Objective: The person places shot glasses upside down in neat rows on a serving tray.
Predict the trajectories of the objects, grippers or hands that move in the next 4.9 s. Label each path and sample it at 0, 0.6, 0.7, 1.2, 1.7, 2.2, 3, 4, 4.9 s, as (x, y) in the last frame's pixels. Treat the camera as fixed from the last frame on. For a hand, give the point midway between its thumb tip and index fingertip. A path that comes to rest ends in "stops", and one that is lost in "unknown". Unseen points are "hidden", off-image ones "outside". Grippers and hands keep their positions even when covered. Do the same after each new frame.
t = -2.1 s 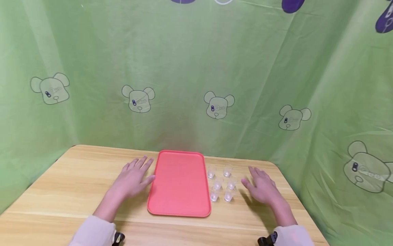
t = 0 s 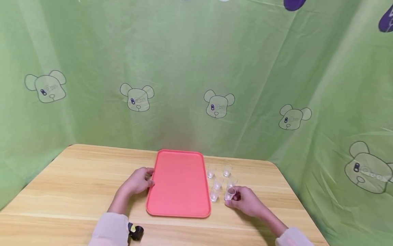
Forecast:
clear shot glass: (230, 195) (230, 195) (230, 194) (231, 184) (222, 168) (203, 157) (185, 152) (175, 152) (172, 159)
right hand: (235, 198) (236, 199) (237, 198) (238, 187) (229, 172) (213, 164) (195, 158) (186, 155) (180, 157)

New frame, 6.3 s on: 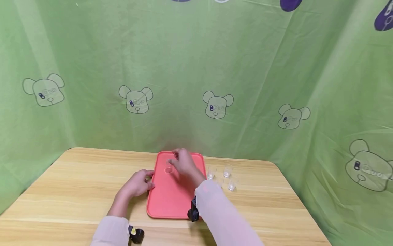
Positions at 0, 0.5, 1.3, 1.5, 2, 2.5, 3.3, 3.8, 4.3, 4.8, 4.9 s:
clear shot glass: (232, 185) (232, 185) (232, 185) (232, 185) (232, 185) (232, 185) (232, 185) (233, 183) (233, 182) (235, 176) (236, 174)
right hand: (180, 155) (189, 147) (217, 148) (224, 152) (239, 163) (241, 172) (241, 182) (241, 187) (240, 187) (243, 180) (243, 178)

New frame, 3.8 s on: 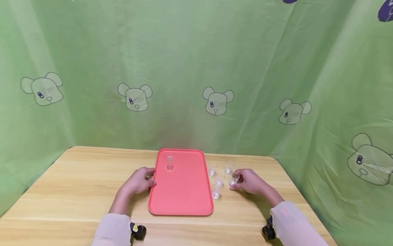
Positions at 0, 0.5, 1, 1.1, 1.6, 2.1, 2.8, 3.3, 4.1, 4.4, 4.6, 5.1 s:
clear shot glass: (234, 180) (234, 178) (236, 173) (237, 171) (231, 160) (216, 155) (197, 152) (189, 151) (183, 159) (182, 160) (181, 160) (181, 163)
right hand: (242, 183) (241, 183) (244, 177) (244, 175) (239, 165) (226, 162) (208, 157) (201, 156) (196, 157) (193, 157) (192, 159) (191, 162)

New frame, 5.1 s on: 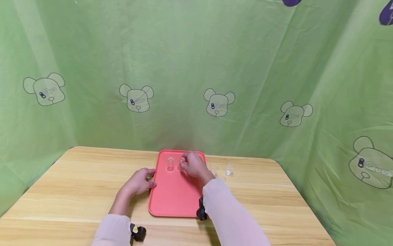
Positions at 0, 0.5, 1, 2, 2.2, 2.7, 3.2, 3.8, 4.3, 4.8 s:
right hand: (192, 163) (192, 163) (201, 157) (226, 157) (230, 159) (237, 164) (238, 170) (236, 173) (236, 173) (236, 166)

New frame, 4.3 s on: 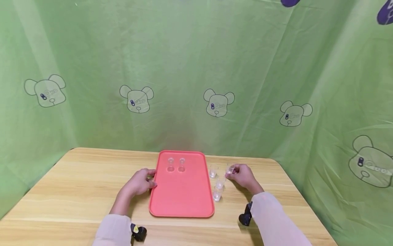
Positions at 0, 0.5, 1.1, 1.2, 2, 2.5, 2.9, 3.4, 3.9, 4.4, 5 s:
clear shot glass: (230, 170) (230, 164) (223, 153) (221, 153) (204, 152) (200, 155) (197, 158) (195, 162) (194, 165) stops
right hand: (236, 173) (236, 166) (231, 157) (229, 156) (215, 155) (210, 157) (207, 158) (205, 160) (204, 163) (203, 164) (204, 158)

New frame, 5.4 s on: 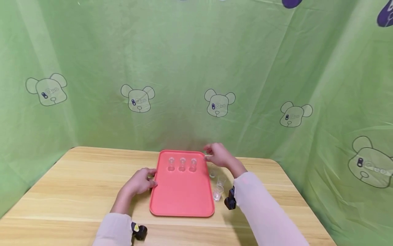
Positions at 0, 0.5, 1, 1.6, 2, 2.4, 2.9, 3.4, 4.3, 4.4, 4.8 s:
clear shot glass: (220, 182) (220, 182) (220, 182) (220, 182) (220, 182) (222, 181) (221, 181) (222, 180) (224, 171) (222, 171) (213, 170)
right hand: (213, 154) (227, 156) (237, 168) (234, 180) (231, 184) (230, 184) (228, 185) (229, 183) (232, 175) (230, 175) (223, 172)

